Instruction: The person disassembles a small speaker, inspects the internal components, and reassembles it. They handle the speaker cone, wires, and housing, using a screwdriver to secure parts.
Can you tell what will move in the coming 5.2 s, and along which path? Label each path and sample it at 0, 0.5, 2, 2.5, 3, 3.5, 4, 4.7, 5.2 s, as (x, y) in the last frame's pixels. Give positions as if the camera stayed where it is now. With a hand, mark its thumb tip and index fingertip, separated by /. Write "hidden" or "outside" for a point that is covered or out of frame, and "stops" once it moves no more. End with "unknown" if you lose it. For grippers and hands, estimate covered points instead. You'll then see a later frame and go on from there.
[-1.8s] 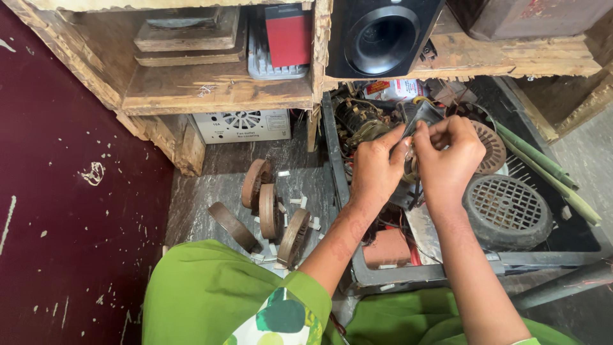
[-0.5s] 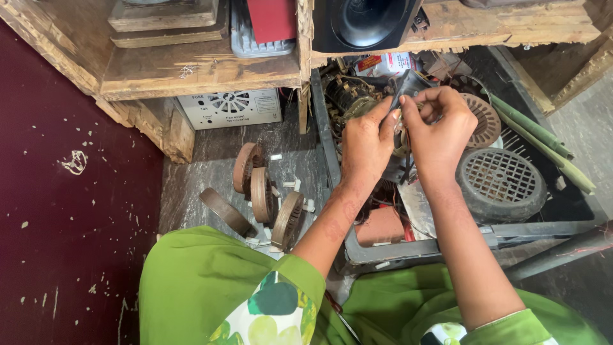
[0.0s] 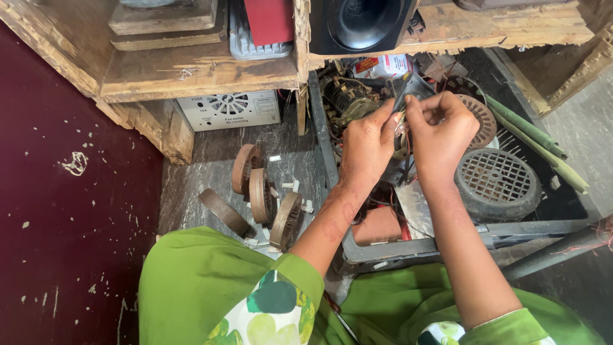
small speaker on a gray rectangular panel: (403, 136) (404, 136) (384, 110) (367, 101) (358, 101) (378, 115) (390, 113) (408, 123) (399, 116)
left hand: (397, 115)/(394, 98) (398, 116)/(395, 98) (376, 115)/(375, 101) (354, 101)/(356, 102) (355, 106)/(359, 103) (362, 104)/(364, 95) (367, 101)/(364, 88) (383, 106)/(380, 98) (369, 99)/(366, 88)
right hand: (410, 99)/(419, 111) (412, 104)/(417, 111) (379, 75)/(393, 76) (204, 53)/(186, 50) (199, 45)/(196, 43) (391, 55)/(393, 51) (437, 105)/(439, 98) (446, 109)/(452, 103) (441, 118)/(436, 105)

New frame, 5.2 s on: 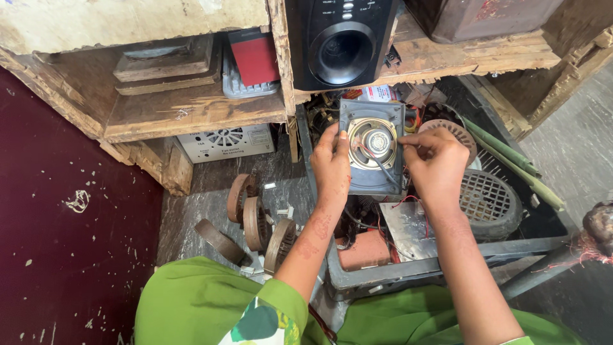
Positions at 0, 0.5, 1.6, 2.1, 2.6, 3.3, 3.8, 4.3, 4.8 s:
small speaker on a gray rectangular panel: (372, 147) (377, 151) (374, 149) (377, 149) (382, 149) (384, 150) (389, 150) (383, 150) (389, 152)
left hand: (343, 133)/(341, 122) (352, 134)/(351, 126) (350, 131)/(350, 128) (352, 129)/(352, 127) (360, 132)/(357, 126) (368, 137)/(365, 126) (373, 138)/(369, 126) (361, 133)/(361, 126) (372, 139)/(371, 128)
right hand: (409, 147)/(403, 136) (408, 150)/(404, 141) (411, 137)/(416, 125) (407, 135)/(410, 130) (407, 136)/(411, 134) (406, 139)/(409, 140) (409, 137)/(412, 139) (406, 140)/(410, 135) (412, 139)/(414, 141)

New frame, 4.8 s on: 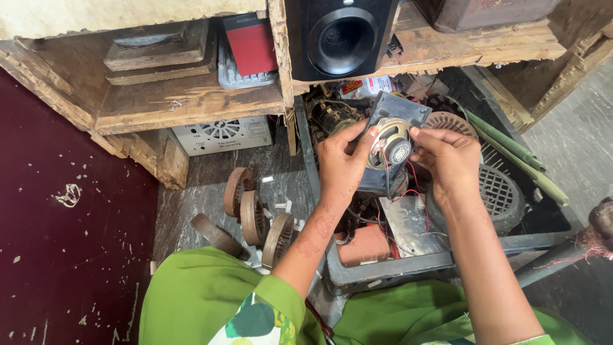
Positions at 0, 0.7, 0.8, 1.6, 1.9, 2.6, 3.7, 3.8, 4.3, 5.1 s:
small speaker on a gray rectangular panel: (392, 145) (385, 142) (385, 143) (385, 141) (390, 143) (388, 144) (378, 141) (378, 139) (379, 138) (389, 138)
left hand: (374, 131)/(373, 120) (363, 125)/(361, 117) (365, 125)/(363, 117) (363, 123)/(362, 115) (370, 128)/(369, 117) (370, 130)/(367, 119) (355, 122)/(355, 116) (355, 123)/(355, 116) (355, 124)/(355, 114) (373, 131)/(371, 114)
right hand: (416, 131)/(418, 134) (417, 125)/(416, 125) (414, 126)/(415, 127) (409, 126)/(412, 127) (414, 126)/(418, 132) (410, 124)/(414, 137) (406, 130)/(404, 125) (406, 130)/(404, 124) (408, 126)/(409, 122) (413, 122)/(416, 124)

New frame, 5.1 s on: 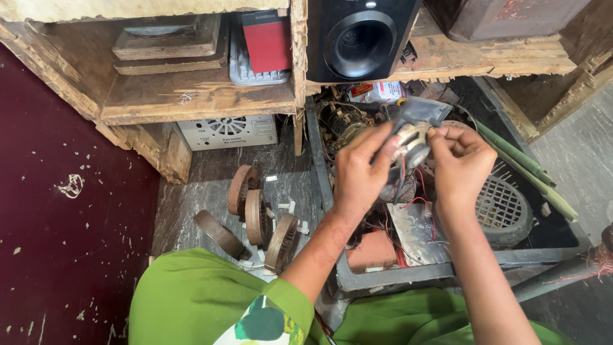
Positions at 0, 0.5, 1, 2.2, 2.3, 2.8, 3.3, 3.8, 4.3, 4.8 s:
small speaker on a gray rectangular panel: (410, 147) (422, 153) (420, 145) (423, 151) (413, 148) (373, 140) (342, 141) (320, 138) (352, 156) (373, 171)
left hand: (397, 139)/(395, 121) (417, 157)/(424, 134) (415, 170)/(445, 146) (413, 159)/(424, 136) (399, 145)/(401, 123) (342, 127)/(339, 118) (326, 136)/(326, 136) (318, 134)/(317, 134) (326, 127)/(319, 124) (355, 135)/(349, 128)
right hand: (434, 131)/(436, 133) (443, 141)/(445, 147) (450, 143)/(452, 145) (450, 134)/(446, 140) (445, 139)/(444, 142) (405, 134)/(415, 132) (164, 105)/(148, 89) (182, 99)/(171, 95) (356, 116)/(358, 106) (410, 151)/(416, 140)

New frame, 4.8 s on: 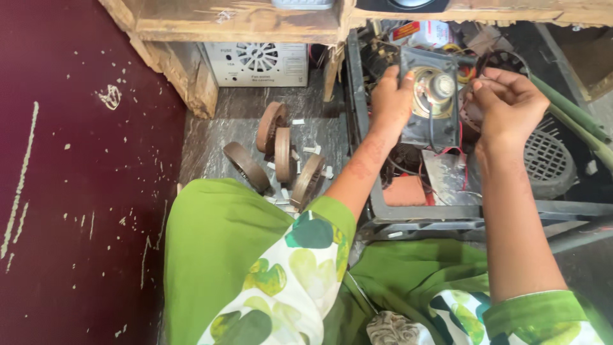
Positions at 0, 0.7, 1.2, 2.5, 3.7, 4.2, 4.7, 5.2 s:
small speaker on a gray rectangular panel: (430, 97) (438, 90) (435, 84) (434, 73) stops
left hand: (419, 53)/(410, 47) (419, 53)/(416, 53) (413, 53)/(410, 48) (409, 43)/(417, 33) (409, 46)/(411, 33) (405, 48)/(406, 34) (405, 47)/(407, 33) (411, 46)/(413, 32)
right hand: (475, 77)/(484, 65) (489, 79)/(491, 73) (469, 91)/(478, 78) (463, 95)/(472, 81) (460, 92)/(462, 85) (458, 92)/(460, 85) (458, 89)/(464, 89) (457, 91)/(465, 93)

